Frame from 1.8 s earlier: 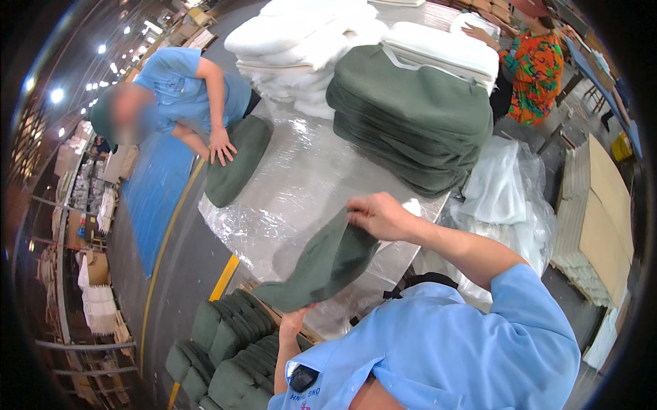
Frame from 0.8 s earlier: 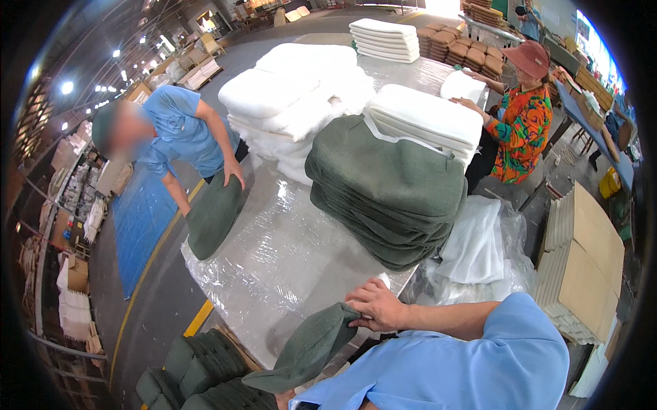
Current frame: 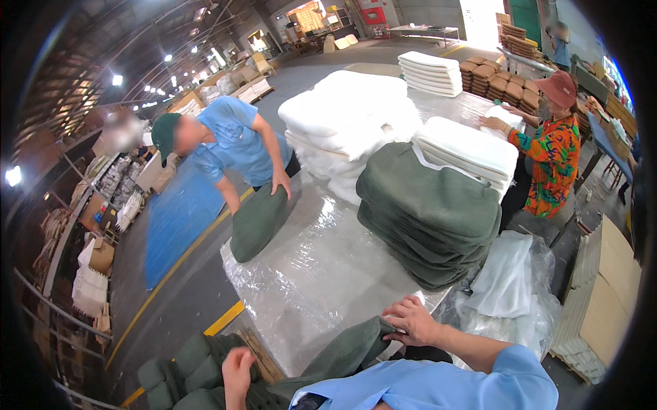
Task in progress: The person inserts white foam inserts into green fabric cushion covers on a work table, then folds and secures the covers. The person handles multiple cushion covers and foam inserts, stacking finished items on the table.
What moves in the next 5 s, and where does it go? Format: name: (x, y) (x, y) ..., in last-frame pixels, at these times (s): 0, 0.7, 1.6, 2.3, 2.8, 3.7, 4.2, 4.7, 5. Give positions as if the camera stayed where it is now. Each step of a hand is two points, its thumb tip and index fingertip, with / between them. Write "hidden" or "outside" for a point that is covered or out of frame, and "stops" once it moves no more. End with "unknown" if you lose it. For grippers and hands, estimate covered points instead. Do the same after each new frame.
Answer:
green cushion cover with foam insert: (339, 359) (353, 354) (367, 348) (344, 375) (345, 360) (351, 344) (347, 340) (344, 343) (344, 344)
left hand: (252, 366)/(251, 360) (362, 353)/(384, 346) (356, 381)/(379, 382) (375, 400)/(391, 405) (397, 319)/(405, 314) (368, 329)/(366, 331) (397, 327)/(391, 337) (388, 336)/(383, 336) (394, 339)/(389, 332)
right hand: (384, 340)/(380, 324) (387, 343)/(374, 316) (389, 340)/(377, 344) (371, 380)/(353, 370) (394, 343)/(390, 348) (403, 337)/(401, 338) (398, 336)/(399, 333) (386, 349)/(387, 352) (393, 343)/(397, 343)

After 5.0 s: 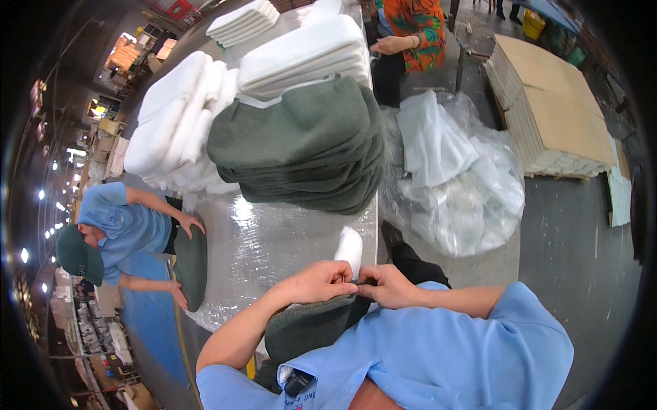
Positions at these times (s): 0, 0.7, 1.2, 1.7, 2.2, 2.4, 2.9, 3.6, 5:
green cushion cover with foam insert: (313, 326) (318, 325) (315, 301) (336, 269) (334, 272) (334, 276) (342, 280) (352, 285) (356, 286)
left hand: (353, 289)/(345, 284) (352, 287)/(342, 281) (352, 263)/(344, 256) (349, 238)/(347, 240) (351, 238)/(353, 247) (355, 240)/(354, 249) (371, 234)/(366, 243) (382, 235)/(373, 242) (336, 272)/(342, 280)
right hand: (357, 291)/(362, 287) (357, 295)/(358, 293) (358, 270)/(361, 267) (351, 238)/(353, 242) (352, 243)/(358, 254) (355, 246)/(360, 258) (372, 242)/(372, 254) (387, 229)/(375, 237) (385, 227)/(385, 237)

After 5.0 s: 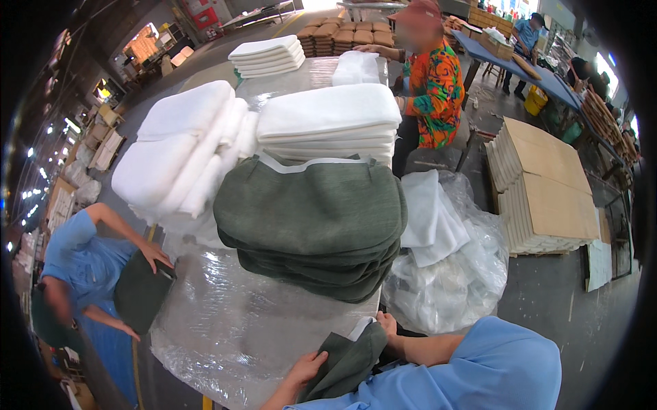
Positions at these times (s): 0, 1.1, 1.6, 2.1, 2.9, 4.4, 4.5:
green cushion cover with foam insert: (344, 364) (340, 375) (330, 394) (305, 387) (288, 364) (348, 391) (348, 390)
left hand: (329, 352)/(331, 358) (307, 395)/(307, 400) outside (298, 402)/(299, 391) (250, 325)/(261, 321) (336, 369)/(330, 374) (336, 368)/(330, 373)
right hand: (378, 309)/(375, 318) (382, 301)/(379, 307) (357, 356)/(332, 338) (325, 386)/(292, 378) (303, 395)/(295, 367) (345, 354)/(343, 352) (340, 349)/(338, 348)

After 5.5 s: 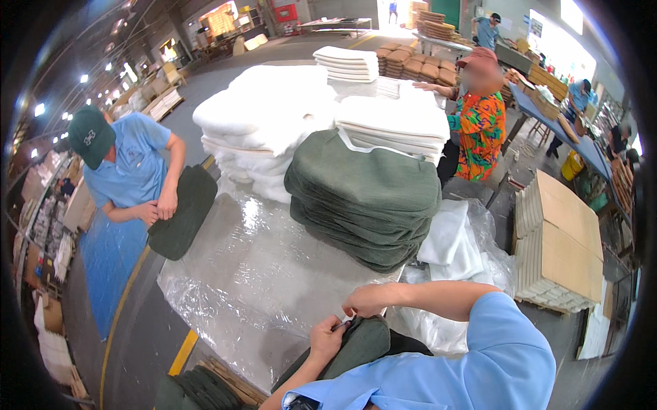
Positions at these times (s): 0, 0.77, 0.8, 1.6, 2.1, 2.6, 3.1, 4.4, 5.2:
green cushion cover with foam insert: (351, 351) (351, 354) (351, 355) (347, 351) (348, 344) (346, 337) (359, 334) (378, 346) (378, 347)
left hand: (347, 329)/(341, 330) (352, 334)/(345, 338) (352, 335)/(345, 338) (350, 328)/(348, 328) (352, 309)/(352, 311) (339, 312)/(343, 317) (353, 310)/(349, 313) (376, 307)/(368, 315) (379, 305)/(371, 312)
right hand: (362, 317)/(353, 317) (349, 326)/(344, 321) (349, 327)/(345, 321) (345, 319)/(338, 312) (353, 295)/(349, 288) (360, 314)/(356, 301) (380, 310)/(375, 308) (397, 322)/(385, 324) (386, 324)/(378, 327)

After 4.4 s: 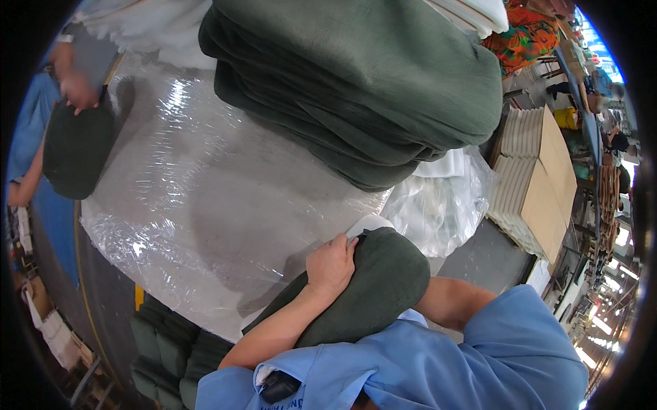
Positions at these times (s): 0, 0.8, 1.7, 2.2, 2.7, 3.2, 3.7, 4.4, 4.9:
green cushion cover with foam insert: (354, 292) (350, 280) (352, 291) (351, 295) (336, 293) (334, 299) (325, 307) (322, 292) (323, 294)
left hand: (354, 240)/(343, 247) (359, 234)/(346, 240) (364, 243)/(354, 246) (370, 249)/(360, 250) (369, 243)/(355, 245) (371, 259)/(354, 261) (367, 268)/(349, 269) (365, 250)/(351, 250) (369, 255)/(353, 258)
right hand: (378, 255)/(361, 253) (358, 239)/(347, 239) (389, 222)/(381, 222) (382, 238)/(379, 237) (380, 239)/(380, 242) (376, 256)/(376, 259) (369, 257)/(370, 261) (369, 247)/(368, 249) (368, 250)/(370, 253)

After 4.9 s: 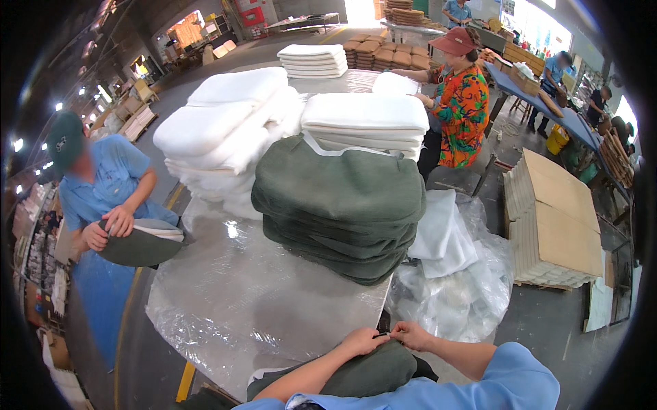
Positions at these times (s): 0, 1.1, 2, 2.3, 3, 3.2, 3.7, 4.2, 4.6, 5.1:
green cushion cover with foam insert: (354, 374) (365, 375) (366, 381) (365, 378) (351, 381) (347, 388) (323, 373) (291, 353) (269, 342) (332, 364)
left hand: (387, 335)/(377, 343) (396, 327)/(387, 331) (389, 331)/(384, 332) (388, 333)/(382, 333) (394, 328)/(392, 323) (396, 327)/(399, 313) (347, 371)/(348, 369) (278, 380)/(278, 366) (262, 377)/(242, 356) (314, 398)/(303, 368)
right hand: (388, 335)/(391, 337) (399, 330)/(398, 334) (383, 346)/(377, 347) (382, 345)/(375, 347) (395, 344)/(399, 342) (392, 343)/(391, 345) (378, 336)/(378, 346) (359, 344)/(356, 332) (327, 340)/(331, 328) (358, 356)/(359, 356)

